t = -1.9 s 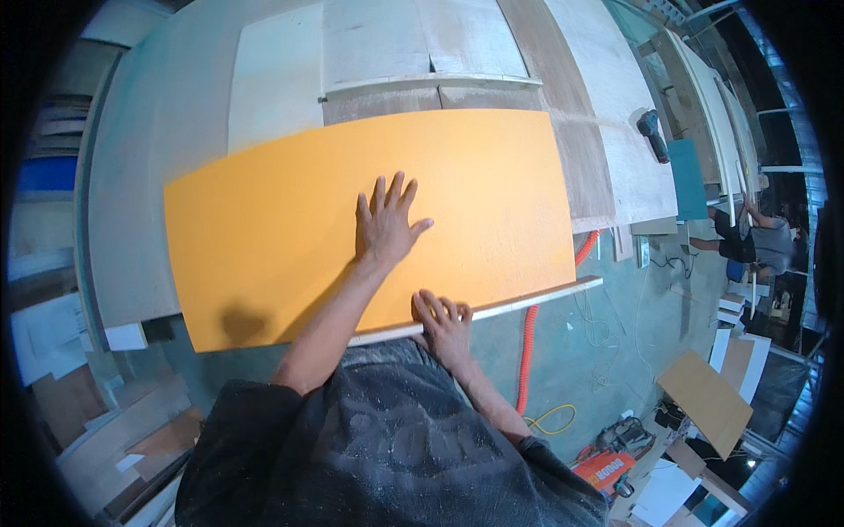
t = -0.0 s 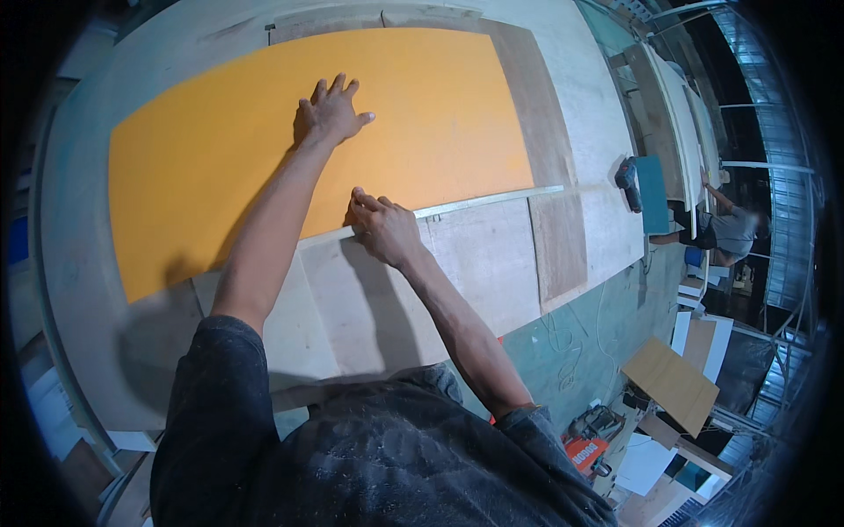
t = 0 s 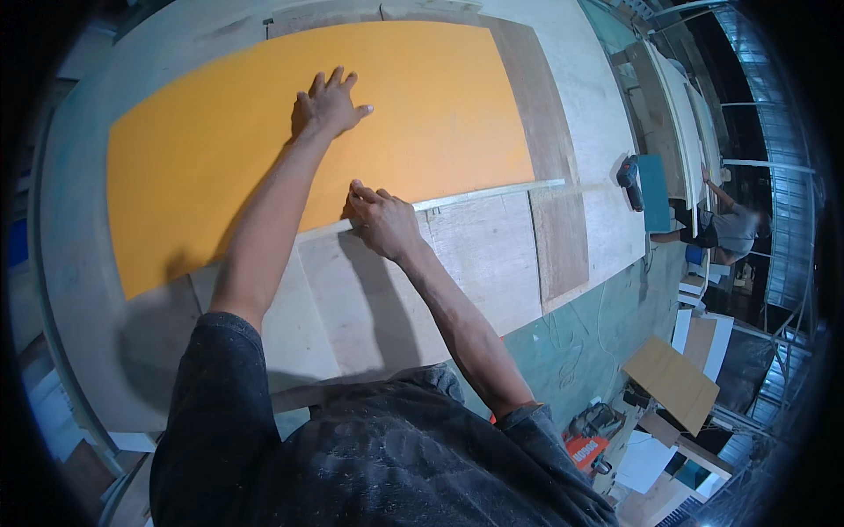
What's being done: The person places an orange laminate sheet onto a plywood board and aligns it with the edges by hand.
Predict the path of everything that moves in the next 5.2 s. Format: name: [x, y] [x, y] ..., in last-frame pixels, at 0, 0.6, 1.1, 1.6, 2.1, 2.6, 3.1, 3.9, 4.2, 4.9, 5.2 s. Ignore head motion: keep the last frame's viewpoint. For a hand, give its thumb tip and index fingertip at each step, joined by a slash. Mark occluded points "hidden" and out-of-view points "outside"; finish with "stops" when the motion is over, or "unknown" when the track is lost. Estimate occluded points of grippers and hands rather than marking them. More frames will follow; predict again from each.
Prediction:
orange laminate sheet: [330, 129] [315, 114] [329, 125] [329, 111] [326, 99] [335, 109] [339, 109] [351, 105] [356, 108] [346, 112] [340, 112]
wooden saw sled with pale fence rails: [422, 207] [408, 198] [415, 202] [404, 182] [398, 167] stops
left hand: [365, 110]/[349, 74] [356, 100]/[338, 65] [375, 117]/[360, 82] [376, 109]/[365, 78] [339, 101]/[331, 80] [144, 191]/[132, 209] [143, 190]/[129, 218] [144, 189]/[133, 215] [137, 189]/[138, 209] [134, 196]/[131, 213] [133, 198]/[129, 213]
right hand: [358, 229]/[355, 207] [352, 214]/[344, 189] [363, 219]/[360, 190] [364, 203]/[358, 175] [368, 170]/[371, 157] [494, 143]/[510, 162] stops

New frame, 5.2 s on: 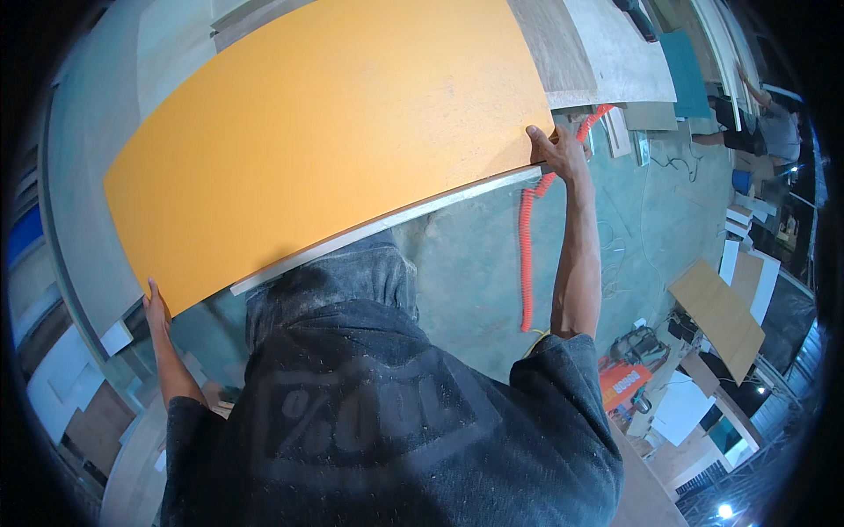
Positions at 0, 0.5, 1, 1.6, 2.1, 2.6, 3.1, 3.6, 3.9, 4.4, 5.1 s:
orange laminate sheet: [323, 126] [312, 135] [308, 135] [309, 131] [305, 120] [287, 89] [278, 77] [262, 41] [260, 19] [250, 14] [256, 11]
wooden saw sled with pale fence rails: [406, 215] [406, 215] [406, 215] [406, 215] [412, 216] [401, 177] [398, 159] [376, 110] [366, 78] [361, 66] [354, 47]
left hand: [151, 276]/[154, 281] [158, 272]/[154, 276] [161, 270]/[156, 278] [170, 212]/[147, 218] [318, 45]/[293, 17] [310, 15]/outside [320, 61]/[305, 26] [301, 23]/outside [294, 2]/outside unknown
right hand: [528, 128]/[547, 143] [533, 133]/[555, 146] [536, 131]/[554, 144] [539, 134]/[560, 133] [329, 259]/[341, 211] [320, 223]/[327, 174] [315, 203]/[323, 154] [289, 157]/[300, 109] [275, 129]/[288, 81] [264, 117]/[281, 70] [250, 103]/[272, 65]

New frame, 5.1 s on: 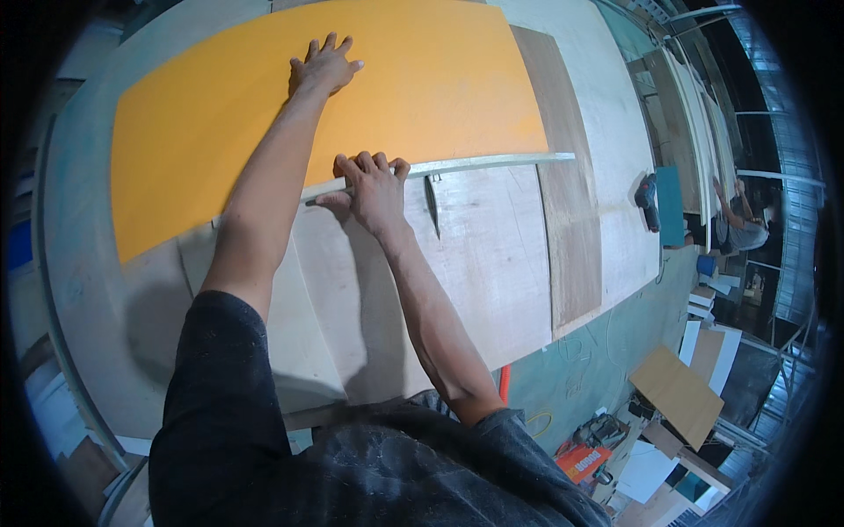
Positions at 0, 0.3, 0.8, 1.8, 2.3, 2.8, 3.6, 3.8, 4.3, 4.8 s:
orange laminate sheet: [327, 92] [321, 81] [332, 182] [353, 243] [359, 254] [363, 255] [356, 253] [351, 242] [358, 248] [348, 167]
wooden saw sled with pale fence rails: [414, 170] [405, 161] [428, 277] [425, 338] [425, 338] [425, 338] [425, 338] [425, 338] [439, 348] [431, 286]
left hand: [357, 61]/[346, 34] [352, 60]/[339, 32] [374, 172]/[360, 132] [181, 295]/[155, 306] [161, 313]/[138, 323] [166, 320]/[143, 331] [167, 329]/[148, 334] [204, 304]/[175, 298] unknown
right hand: [315, 203]/[341, 168] [312, 197]/[333, 158] [354, 323]/[364, 280] [534, 285]/[556, 283] [543, 270]/[556, 276] [547, 269]/[560, 274] [548, 273]/[558, 281] [535, 283]/[550, 278] [386, 346]/[390, 344] [370, 267]/[373, 265]

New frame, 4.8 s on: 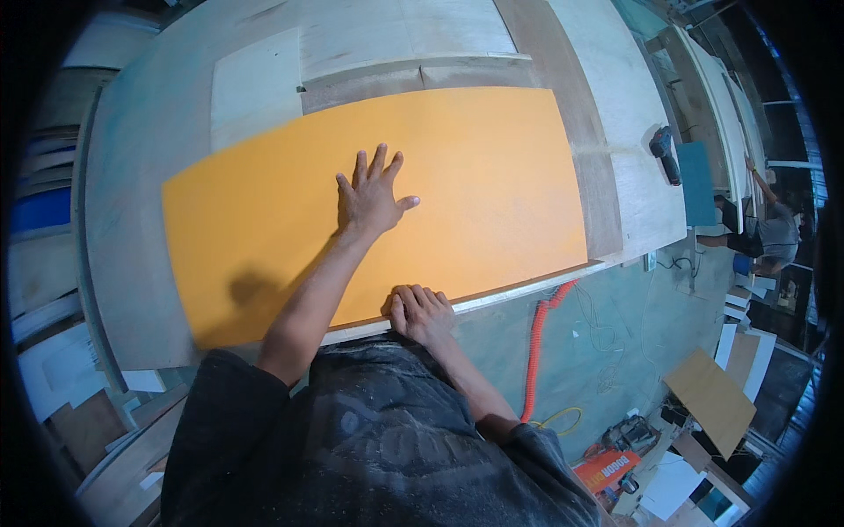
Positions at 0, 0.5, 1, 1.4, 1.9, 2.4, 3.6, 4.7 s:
orange laminate sheet: [376, 204] [365, 126] [354, 82] [349, 41] [359, 96] [380, 261] [403, 270] [393, 272]
wooden saw sled with pale fence rails: [459, 308] [448, 226] [442, 164] [427, 106] [442, 194] [474, 341] [455, 344] [455, 344]
right hand: [399, 297]/[402, 294] [381, 211]/[381, 196] [372, 145]/[371, 141] [359, 87]/[361, 91] [375, 177]/[376, 165] [417, 351]/[414, 334] [575, 275]/[592, 279] [583, 277]/[598, 282]

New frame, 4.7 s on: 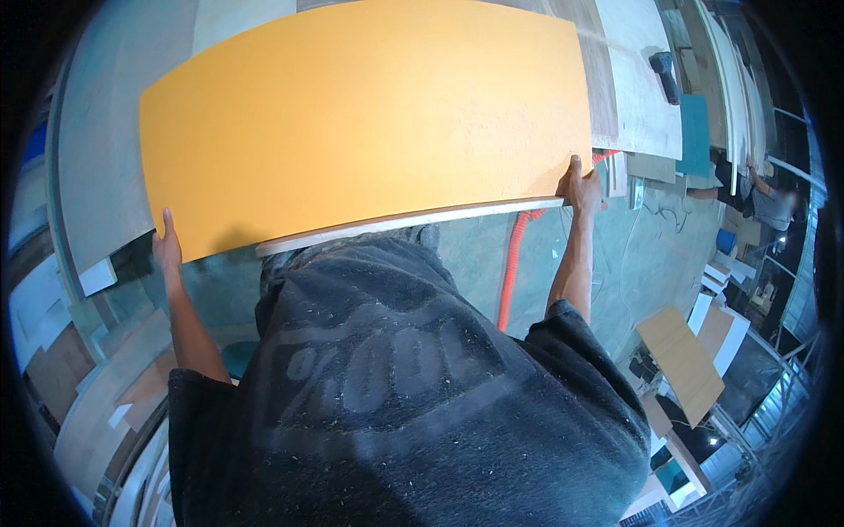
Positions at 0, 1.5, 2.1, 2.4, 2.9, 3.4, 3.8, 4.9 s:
orange laminate sheet: [365, 112] [354, 65] outside outside outside outside outside [365, 123]
wooden saw sled with pale fence rails: [429, 217] [447, 183] [438, 79] [435, 36] [432, 7] [424, 4] [428, 42] [432, 218]
left hand: [167, 211]/[161, 228] [392, 86]/[379, 47] outside outside unknown
right hand: [572, 154]/[587, 169] [366, 194]/[373, 138] [341, 82]/[361, 36] [337, 40]/[358, 0] [333, 14]/outside [335, 16]/outside [337, 53]/[358, 12] [569, 179]/[595, 180]

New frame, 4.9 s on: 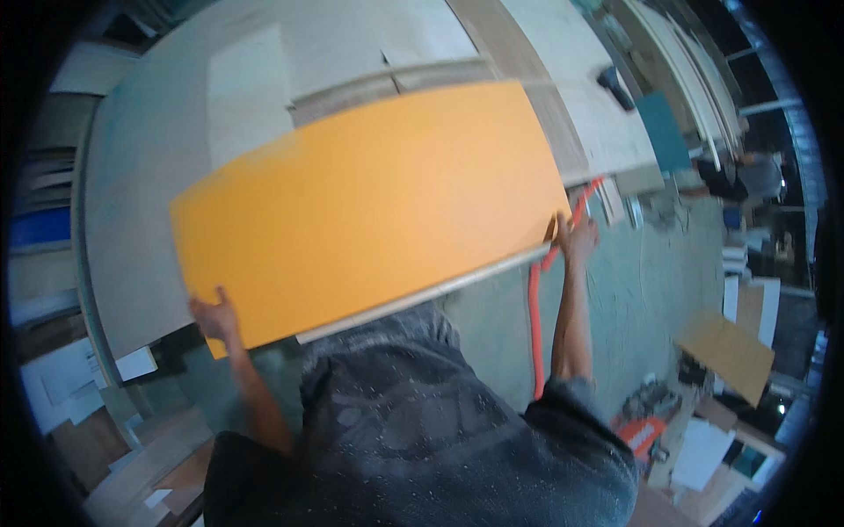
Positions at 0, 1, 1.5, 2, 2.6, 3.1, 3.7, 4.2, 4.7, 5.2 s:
orange laminate sheet: [373, 211] [383, 206] [386, 208] [384, 206] [403, 210] [405, 200] [409, 207] [398, 203] [386, 206] [368, 209]
left hand: [227, 279]/[201, 287] [206, 295]/[198, 306] [212, 299]/[202, 306] [205, 296]/[198, 311] [200, 294]/[192, 312] [196, 293]/[196, 309] [195, 293]/[202, 307] [203, 295]/[195, 310] [204, 301]/[196, 307] [230, 284]/[209, 283]
right hand: [560, 219]/[585, 213] [564, 198]/[573, 214] [569, 199]/[575, 213] [569, 201]/[574, 219] [565, 199]/[571, 211] [564, 200]/[570, 213] [569, 196]/[574, 216] [570, 201]/[574, 215] [572, 206]/[570, 220] [551, 210]/[567, 204]

